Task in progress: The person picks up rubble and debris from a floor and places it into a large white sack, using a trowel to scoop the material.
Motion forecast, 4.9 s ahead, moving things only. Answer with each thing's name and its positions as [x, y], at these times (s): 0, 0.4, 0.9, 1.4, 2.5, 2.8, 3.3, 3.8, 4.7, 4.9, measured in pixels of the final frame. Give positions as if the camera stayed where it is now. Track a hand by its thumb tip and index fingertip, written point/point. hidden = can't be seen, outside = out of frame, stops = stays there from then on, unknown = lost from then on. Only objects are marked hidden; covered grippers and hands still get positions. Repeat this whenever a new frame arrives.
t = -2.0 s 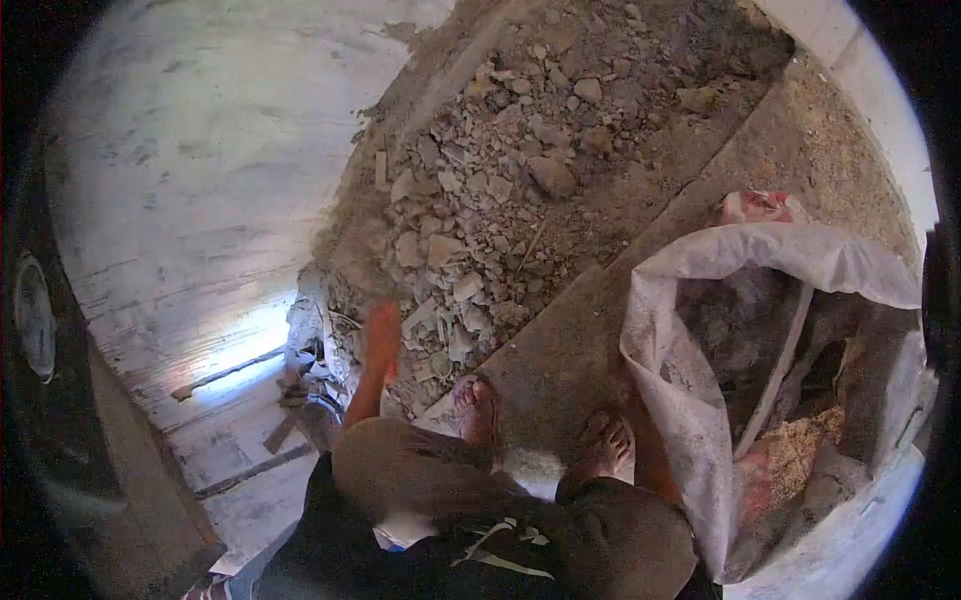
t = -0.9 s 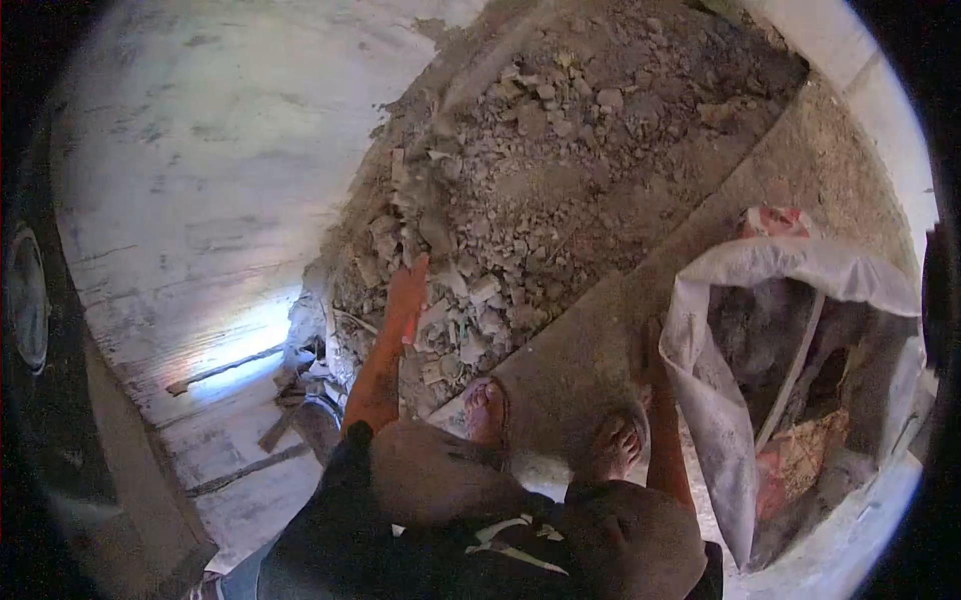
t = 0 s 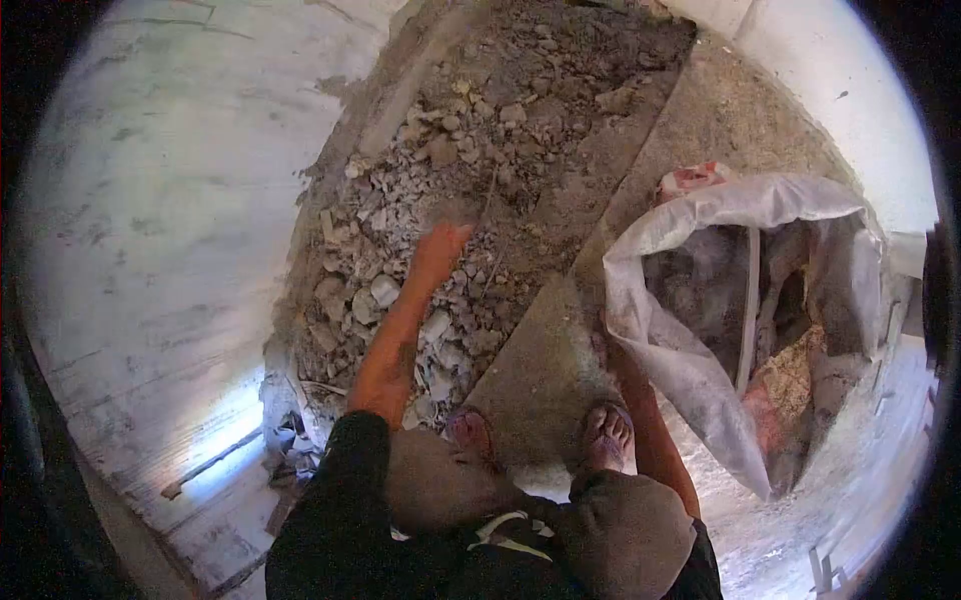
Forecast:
trowel with orange handle: [468, 223] [355, 289] [445, 216] [485, 180] hidden hidden hidden [424, 416] [390, 447] [383, 453]
left hand: [456, 233]/[448, 235] [358, 311]/[347, 305] [455, 215]/[444, 224] [489, 193]/[479, 185] [333, 382]/[330, 365] [345, 351]/[342, 329] [369, 404]/[366, 388] [400, 428]/[392, 415] [357, 442]/[350, 427] [362, 460]/[354, 444]
right hand: [604, 346]/[612, 316] [601, 359]/[605, 330] [568, 249]/[579, 222] [572, 246]/[585, 225] [446, 487]/[419, 431] unknown

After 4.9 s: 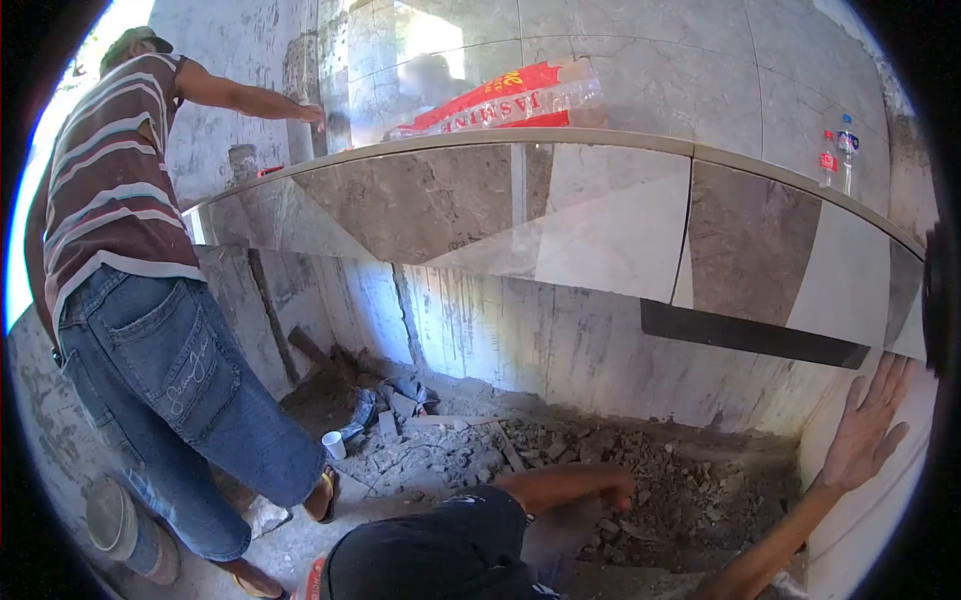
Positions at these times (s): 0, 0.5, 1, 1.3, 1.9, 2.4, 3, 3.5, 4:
left hand: [609, 508]/[612, 501] [630, 518]/[622, 510] [622, 512]/[624, 503] [612, 521]/[613, 508] [617, 527]/[617, 514] [597, 525]/[596, 513] [604, 527]/[603, 513] [617, 525]/[617, 511] [610, 522]/[612, 507]

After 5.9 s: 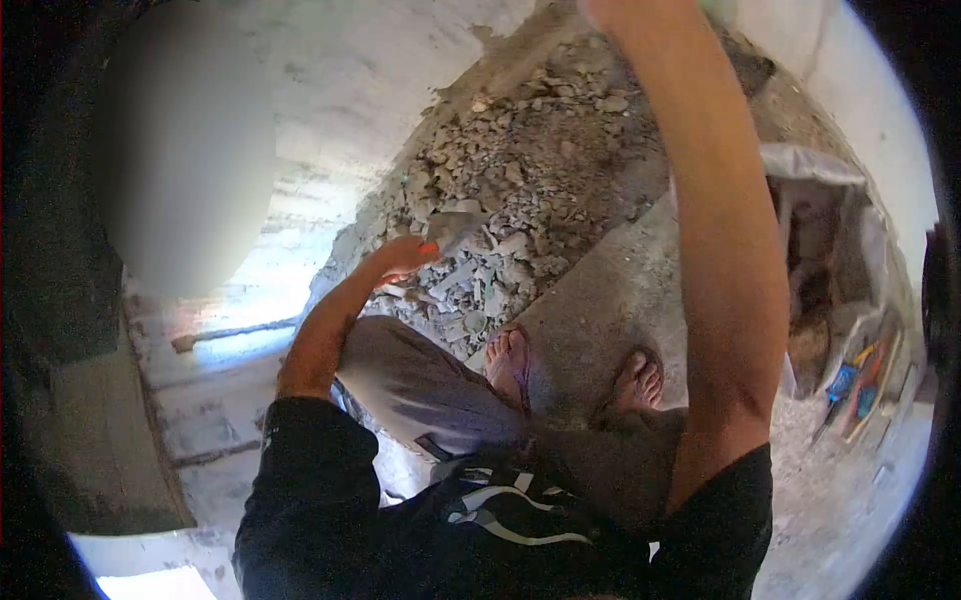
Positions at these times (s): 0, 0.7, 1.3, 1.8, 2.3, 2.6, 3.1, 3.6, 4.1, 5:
trowel with orange handle: [431, 246] [382, 228] [434, 130] [454, 130] [510, 76] [544, 71] [502, 116] [504, 93] [540, 82] [522, 79]
left hand: [442, 260]/[421, 257] [397, 242]/[392, 239] [439, 137]/[426, 138] [459, 139]/[448, 134] [508, 84]/[496, 82] [542, 83]/[539, 81] [504, 121]/[497, 119] [509, 95]/[499, 98] [542, 92]/[546, 82] [520, 84]/[516, 79]
right hand: outside [501, 19]/[522, 3] [640, 180]/[650, 156] [647, 184]/[662, 166] [647, 176]/[663, 164] [648, 175]/[665, 165] [646, 178]/[663, 169] [653, 181]/[668, 173] [645, 177]/[665, 169] [645, 182]/[663, 170]

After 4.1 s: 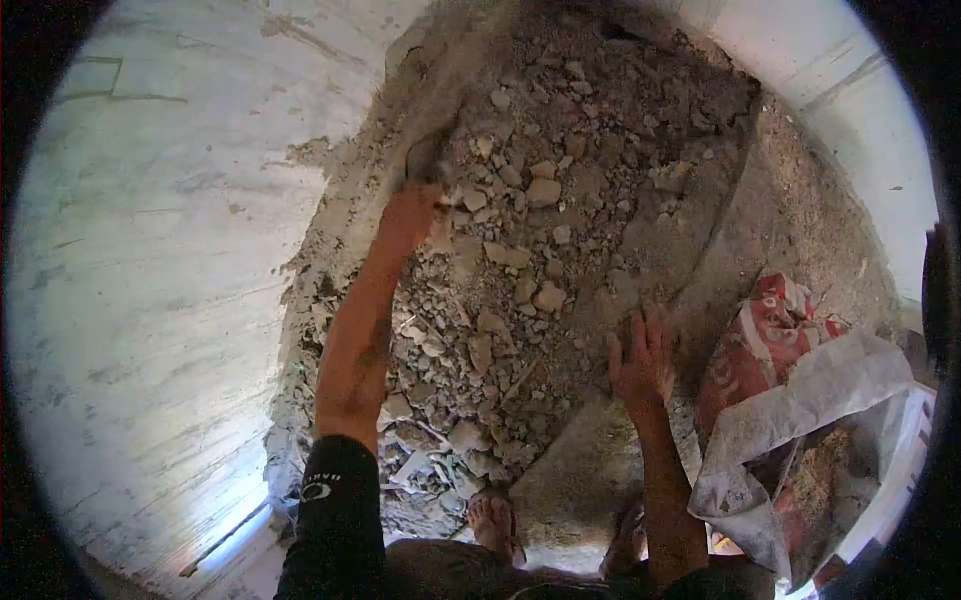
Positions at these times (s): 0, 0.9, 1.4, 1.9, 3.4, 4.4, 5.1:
trowel with orange handle: [422, 180] [396, 206] [428, 186] [430, 302] [521, 440] stops
angular gray concrete chunk: hidden hidden [504, 126] [505, 139] [505, 139] [506, 134] [561, 239]
left hand: [430, 204]/[432, 183] [397, 229]/[389, 218] [436, 198]/[419, 197] [445, 339]/[429, 338] [811, 474]/[847, 434] [548, 151]/[524, 116] [537, 249]/[544, 223]
right hand: [619, 336]/[643, 311] [619, 339]/[639, 312] [618, 336]/[639, 314] [633, 336]/[657, 306] [643, 332]/[675, 311] [635, 330]/[670, 302] [637, 342]/[671, 323]

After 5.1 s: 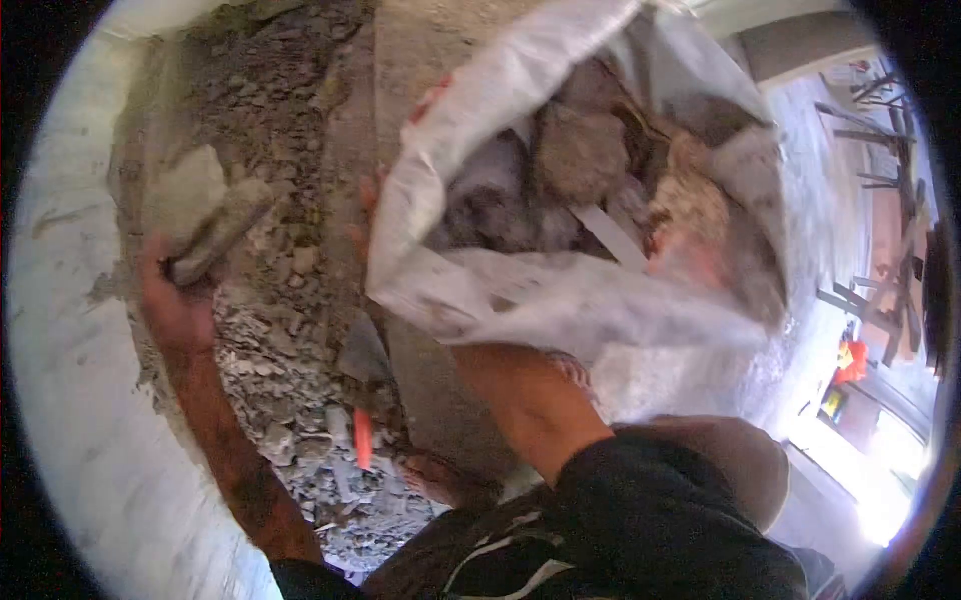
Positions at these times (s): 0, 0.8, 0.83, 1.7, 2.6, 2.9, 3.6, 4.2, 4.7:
angular gray concrete chunk: [210, 214] [604, 154] [600, 155] [609, 158] [609, 158] hidden hidden hidden hidden
dusty gray-brown debris piece: hidden hidden hidden [215, 297] [248, 294] [277, 319] [637, 163] [619, 163] [619, 163]
left hand: [157, 237]/[176, 217] [614, 252]/[638, 199] [611, 257]/[636, 201] [246, 311]/[226, 296] [240, 266]/[232, 266] [269, 306]/[244, 289] [683, 256]/[694, 211] [301, 380]/[290, 376] [357, 430]/[341, 408]
right hand: [372, 235]/[384, 196] [352, 224]/[364, 184] [352, 224]/[364, 185] [355, 215]/[368, 179] [359, 213]/[366, 175] [352, 219]/[368, 178] [363, 229]/[359, 196] [355, 223]/[365, 184] [369, 217]/[373, 177]

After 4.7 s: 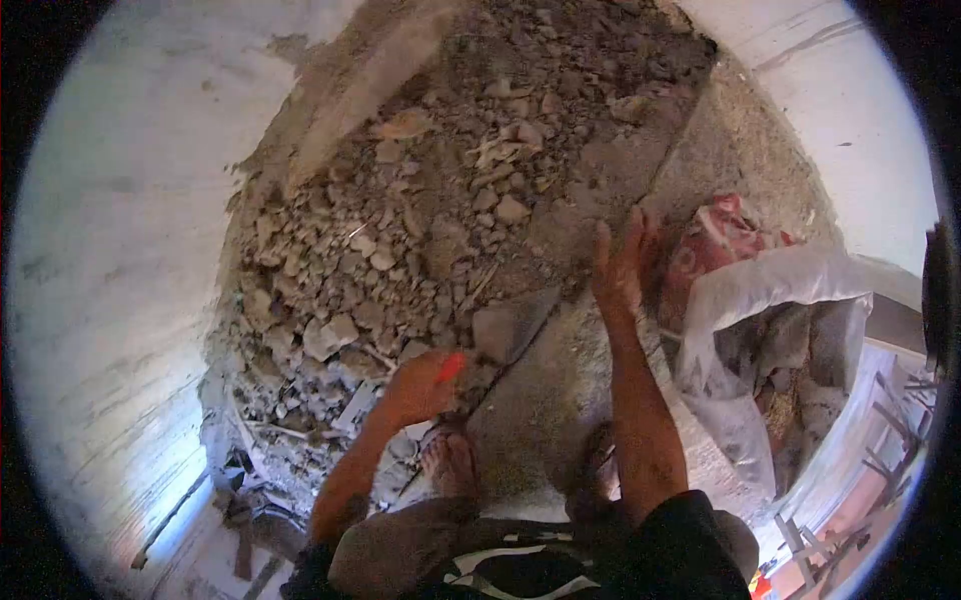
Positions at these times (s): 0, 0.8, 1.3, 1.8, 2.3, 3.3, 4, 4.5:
trowel with orange handle: [471, 354] [487, 206] [327, 380] [556, 63] [477, 110] [457, 50] [435, 30] [490, 42]
left hand: [447, 384]/[442, 354] [490, 191]/[482, 214] [352, 368]/[341, 358] [564, 49]/[559, 68] [475, 80]/[484, 103] [447, 70]/[439, 49] [444, 49]/[423, 41] [483, 54]/[462, 45]

